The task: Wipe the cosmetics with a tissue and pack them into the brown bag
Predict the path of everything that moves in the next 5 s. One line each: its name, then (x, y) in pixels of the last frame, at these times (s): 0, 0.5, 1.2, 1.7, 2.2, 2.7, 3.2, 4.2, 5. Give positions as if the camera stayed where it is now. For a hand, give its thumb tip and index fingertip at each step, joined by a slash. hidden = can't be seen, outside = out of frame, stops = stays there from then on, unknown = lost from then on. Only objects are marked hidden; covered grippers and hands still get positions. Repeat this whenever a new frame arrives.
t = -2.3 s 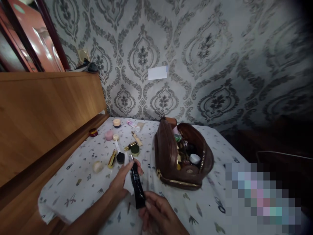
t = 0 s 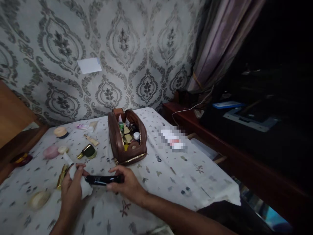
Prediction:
black tube with silver cap: (104, 180) (99, 176) (94, 186) (90, 182) (91, 181) (140, 153) (166, 114) (127, 107) hidden
white tissue: (84, 186) (80, 186) (71, 194) (94, 200) (117, 181) (135, 165) (126, 124) stops
left hand: (85, 164)/(85, 166) (83, 166)/(84, 165) (75, 166)/(78, 171) (95, 176)/(100, 181) (110, 178)/(110, 182) (135, 167)/(136, 155) (126, 124)/(129, 118) (126, 127)/(130, 117) (127, 124)/(130, 117)
right hand: (105, 188)/(109, 174) (111, 171)/(111, 169) (109, 178)/(109, 180) (107, 190)/(106, 174) (108, 192)/(111, 172) (134, 162)/(131, 154) (159, 118)/(154, 121) (128, 109)/(125, 108) (121, 114)/(120, 115)

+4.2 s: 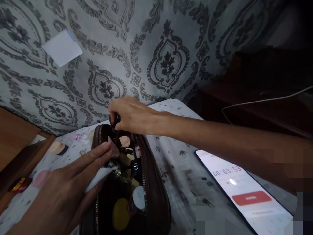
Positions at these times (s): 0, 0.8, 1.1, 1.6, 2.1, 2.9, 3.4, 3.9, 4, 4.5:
white tissue: (100, 176) (103, 174) (103, 172) (102, 173) (98, 174) (40, 185) outside hidden hidden hidden
slim beige tube with silver cap: (86, 161) (86, 161) (86, 161) (86, 161) (86, 161) (86, 161) (86, 161) (86, 161) (86, 161) (53, 170)
left hand: (104, 181)/(114, 152) (105, 173)/(115, 151) (105, 174)/(115, 151) (103, 172)/(114, 151) (103, 174)/(114, 153) (47, 168)/(59, 160) outside/(11, 189) (64, 171)/(74, 162) (70, 168)/(80, 160) (30, 195)/(42, 183)
right hand: (118, 122)/(111, 123) (110, 132)/(108, 134) (108, 132)/(108, 136) (106, 136)/(102, 137) (107, 128)/(101, 128) (105, 130)/(101, 134) unknown

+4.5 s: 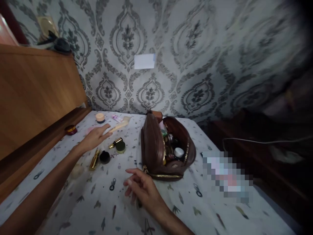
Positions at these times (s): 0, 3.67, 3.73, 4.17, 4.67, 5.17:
slim beige tube with silver cap: (117, 127) (184, 168) (202, 162) (209, 122) (178, 116) hidden
right hand: (127, 178)/(125, 172) (217, 184)/(204, 179) (235, 176)/(221, 173) (232, 119)/(223, 126) (182, 111)/(181, 116) (167, 121)/(163, 122)

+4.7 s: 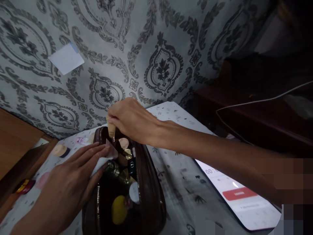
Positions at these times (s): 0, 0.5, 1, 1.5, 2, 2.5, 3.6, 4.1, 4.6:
white tissue: (104, 161) (100, 164) (99, 163) (53, 212) hidden hidden hidden hidden hidden
slim white tube: hidden hidden hidden hidden (52, 199) (52, 199) (53, 204) (51, 207) (48, 209)
cream tube with white cap: (93, 139) (93, 139) (93, 139) (93, 139) (93, 139) (93, 139) (93, 139) (91, 140) (84, 151)
left hand: (106, 170)/(112, 149) (105, 168)/(111, 151) (104, 166)/(109, 150) (56, 184)/(65, 160) outside outside (43, 208)/(47, 204) (86, 147)/(84, 143) (51, 156)/(56, 152)
right hand: (111, 119)/(114, 127) (111, 136)/(109, 139) (113, 133)/(109, 138) (116, 140)/(110, 145) unknown

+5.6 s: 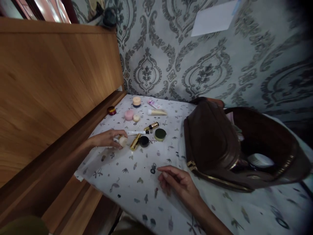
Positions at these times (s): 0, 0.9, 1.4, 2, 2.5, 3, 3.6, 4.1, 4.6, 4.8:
right hand: (162, 172)/(156, 170) (161, 177)/(155, 174) (167, 202)/(156, 194) (160, 204)/(154, 199) (174, 200)/(160, 195) (175, 190)/(164, 187) (177, 176)/(167, 174) (181, 177)/(170, 175) (181, 179)/(170, 177) (182, 179)/(172, 178)

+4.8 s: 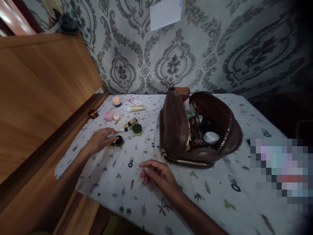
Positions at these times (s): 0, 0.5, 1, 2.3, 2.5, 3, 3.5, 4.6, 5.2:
white tissue: hidden hidden hidden (111, 152) (136, 166) (137, 174) (139, 182) hidden hidden
small jar with cream-yellow lid: (104, 141) (104, 141) (104, 141) (119, 150) (143, 165) (145, 176) (149, 169) (197, 129) hidden
left hand: (118, 136)/(117, 134) (139, 132)/(136, 122) (143, 130)/(138, 122) (122, 153)/(121, 147) (148, 172)/(143, 168) (147, 163)/(148, 156) (148, 164)/(147, 157) (176, 141)/(192, 134) (175, 140)/(189, 134)
right hand: (142, 166)/(139, 167) (140, 181)/(134, 179) (134, 191)/(133, 192) (143, 179)/(137, 160) (146, 175)/(141, 158) (143, 183)/(141, 176) (146, 176)/(142, 161) (201, 133)/(201, 131) (183, 130)/(178, 130)

